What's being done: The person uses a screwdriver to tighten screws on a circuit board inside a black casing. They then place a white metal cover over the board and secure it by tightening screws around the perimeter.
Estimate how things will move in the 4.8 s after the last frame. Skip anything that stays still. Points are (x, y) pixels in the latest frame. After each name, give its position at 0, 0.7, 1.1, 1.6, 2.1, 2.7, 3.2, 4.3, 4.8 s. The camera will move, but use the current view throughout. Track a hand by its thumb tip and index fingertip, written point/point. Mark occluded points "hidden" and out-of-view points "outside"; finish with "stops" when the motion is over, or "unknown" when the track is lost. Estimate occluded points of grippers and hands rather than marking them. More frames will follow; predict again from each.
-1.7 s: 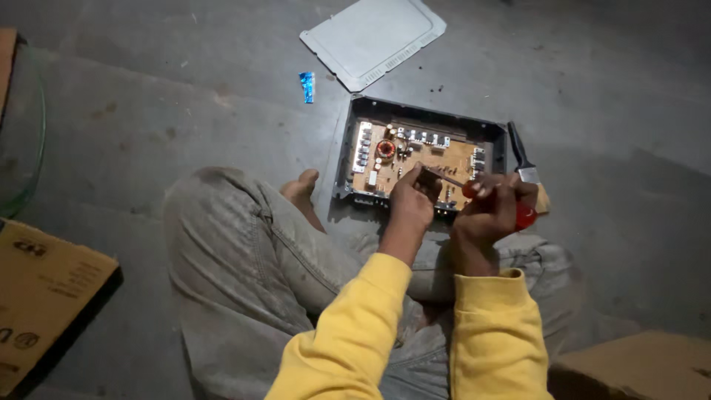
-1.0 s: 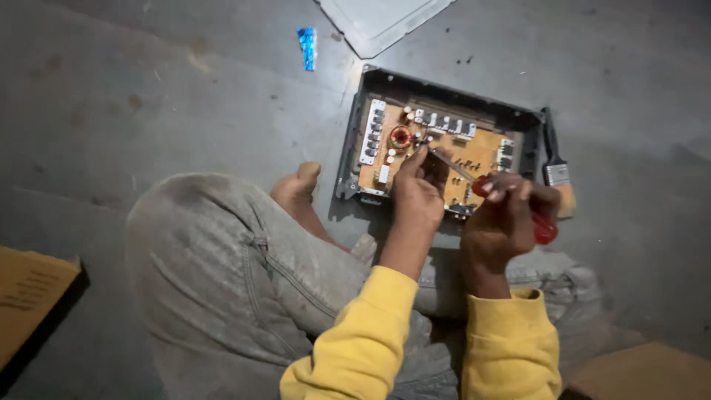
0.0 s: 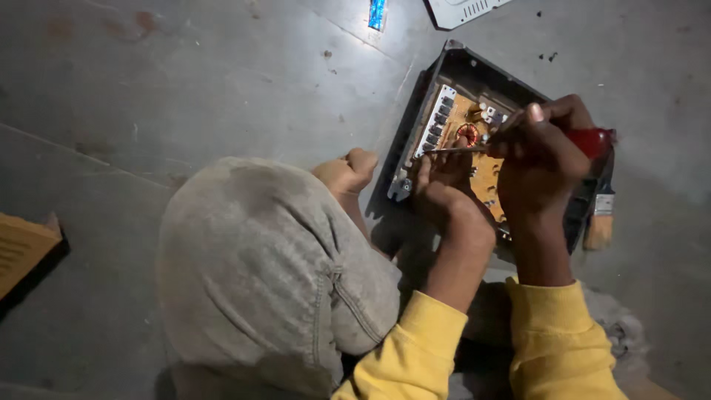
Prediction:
red-handled screwdriver: (522, 146) (498, 112) (492, 136) (486, 115) (477, 113) (483, 122) (483, 118) (504, 99) (525, 104)
left hand: (435, 151)/(452, 134) (432, 153)/(440, 141) (455, 124)/(456, 100) (454, 142)/(450, 129) (441, 131)/(416, 103) (425, 144)/(435, 118) (439, 113)/(440, 105) (432, 124)/(428, 109) (587, 84)/(555, 39)
right hand: (540, 110)/(540, 124) (479, 104)/(514, 64) (478, 154)/(518, 112) (463, 157)/(499, 121) (466, 144)/(477, 118) (477, 139)/(490, 125) (472, 141)/(483, 127) (461, 137)/(484, 130) (447, 139)/(465, 124)

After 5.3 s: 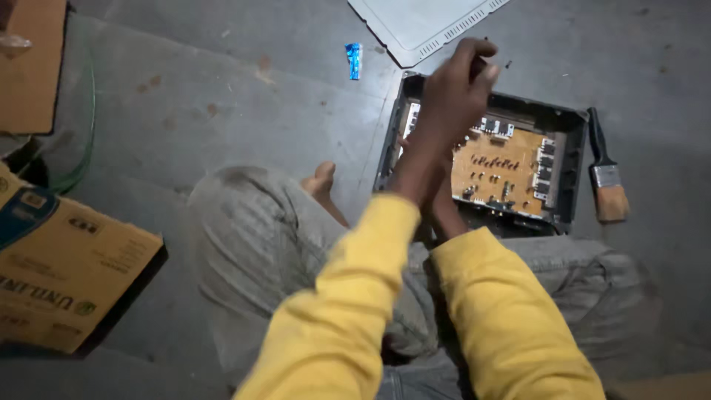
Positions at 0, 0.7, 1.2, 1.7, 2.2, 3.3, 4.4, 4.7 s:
red-handled screwdriver: hidden hidden hidden hidden hidden (404, 125) (409, 152) (405, 153)
left hand: (483, 53)/(486, 55) (455, 33)/(453, 55) (461, 58)/(462, 63) (482, 52)/(477, 65) (480, 46)/(483, 67) (399, 143)/(406, 144) (414, 159)/(421, 153) (411, 169)/(424, 150)
right hand: (402, 150)/(411, 136) (401, 151)/(408, 136) (397, 149)/(405, 134) (397, 151)/(405, 134) (400, 151)/(407, 133) (404, 123)/(399, 104) (437, 177)/(444, 150) (432, 177)/(444, 147)

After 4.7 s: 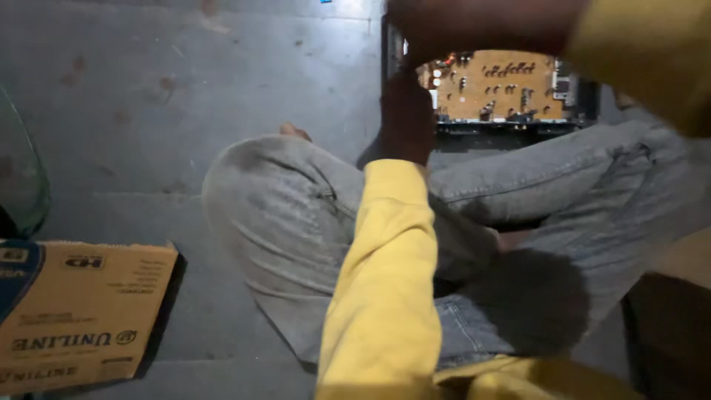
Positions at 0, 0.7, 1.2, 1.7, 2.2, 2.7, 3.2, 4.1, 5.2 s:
red-handled screwdriver: (420, 64) hidden hidden (450, 31) (527, 38) (581, 43) (622, 47) (639, 30) (481, 54)
left hand: (416, 84)/(424, 56) (411, 95)/(417, 82) (419, 88)/(424, 72) (422, 66)/(424, 66) (415, 75)/(416, 69) (451, 69)/(445, 46) (377, 80)/(370, 64) (416, 101)/(390, 92) (411, 93)/(385, 79)
right hand: (459, 85)/(466, 43) (440, 73)/(422, 43) (427, 70)/(423, 45) (419, 13)/(440, 29) outside/(415, 21) outside/(465, 1) outside/(701, 20) outside/(708, 14) (517, 16)/(506, 47)

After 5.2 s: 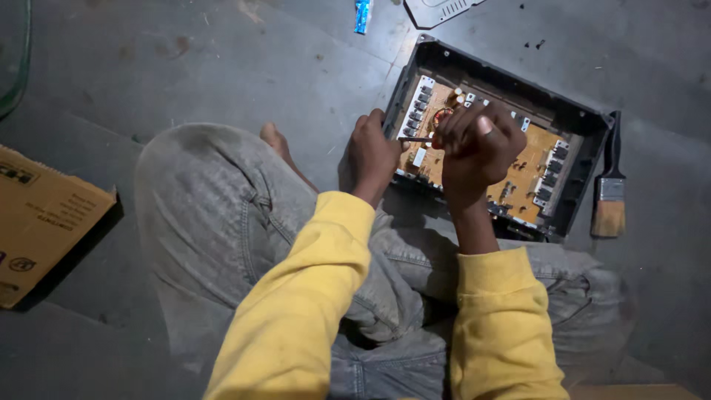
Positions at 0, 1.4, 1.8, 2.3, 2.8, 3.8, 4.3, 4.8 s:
red-handled screwdriver: (447, 140) (436, 92) (423, 94) hidden hidden (430, 95) (441, 89) (429, 110)
left hand: (402, 142)/(385, 119) (411, 130)/(416, 121) (410, 122)/(410, 123) (418, 129)/(422, 117) (421, 127)/(426, 112) (416, 133)/(416, 126) (414, 129)/(420, 118) (401, 146)/(400, 134)
right hand: (486, 121)/(473, 143) (429, 63)/(428, 91) (400, 45)/(398, 68) (427, 20)/(415, 42) (404, 43)/(384, 65) (422, 52)/(418, 75) (440, 33)/(448, 82) (433, 52)/(417, 78)

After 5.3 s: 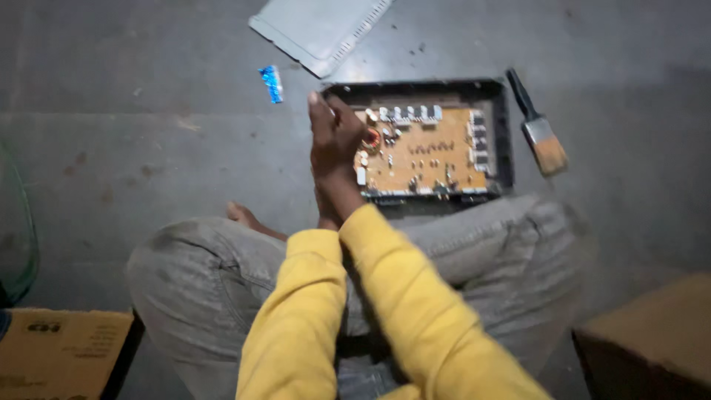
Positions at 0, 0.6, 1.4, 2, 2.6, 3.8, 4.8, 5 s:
red-handled screwdriver: (408, 114) (497, 94) (522, 81) (497, 80) (470, 71) (318, 57) (316, 52) (316, 50)
small black screw: (422, 50) (422, 50) hidden hidden (405, 74) (336, 95) hidden hidden
left hand: (353, 167)/(340, 150) (379, 92)/(380, 74) (420, 30)/(417, 36) (414, 88)/(420, 96) (389, 77)/(397, 74) (330, 104)/(332, 91) (285, 64)/(276, 50) (322, 64)/(300, 47)
right hand: (320, 99)/(321, 130) (580, 47)/(547, 70) (606, 49)/(571, 65) (588, 45)/(538, 74) (533, 69)/(496, 89) (341, 3)/(334, 44) (314, 63)/(304, 3) (320, 62)/(303, 4)

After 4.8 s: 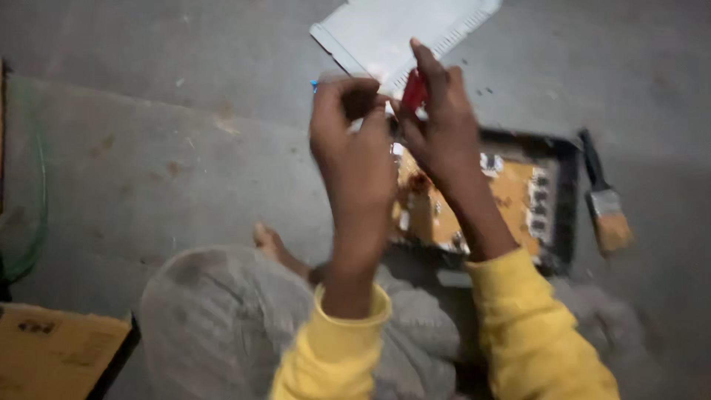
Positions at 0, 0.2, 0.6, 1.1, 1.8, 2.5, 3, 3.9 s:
red-handled screwdriver: (412, 96) (412, 94) (401, 112) (400, 103) (391, 98) (390, 92) (391, 91) (384, 97)
left hand: (378, 109)/(373, 91) (409, 108)/(388, 82) (386, 140)/(385, 130) (387, 127)/(391, 117) (388, 113)/(395, 119) (389, 111)/(392, 119) (387, 116)/(391, 117) (386, 122)/(369, 89)
right hand: (402, 105)/(420, 38) (408, 106)/(419, 40) (392, 112)/(399, 61) (395, 105)/(401, 46) (375, 103)/(375, 48) (371, 95)/(374, 39) (371, 96)/(378, 44) (377, 109)/(372, 50)

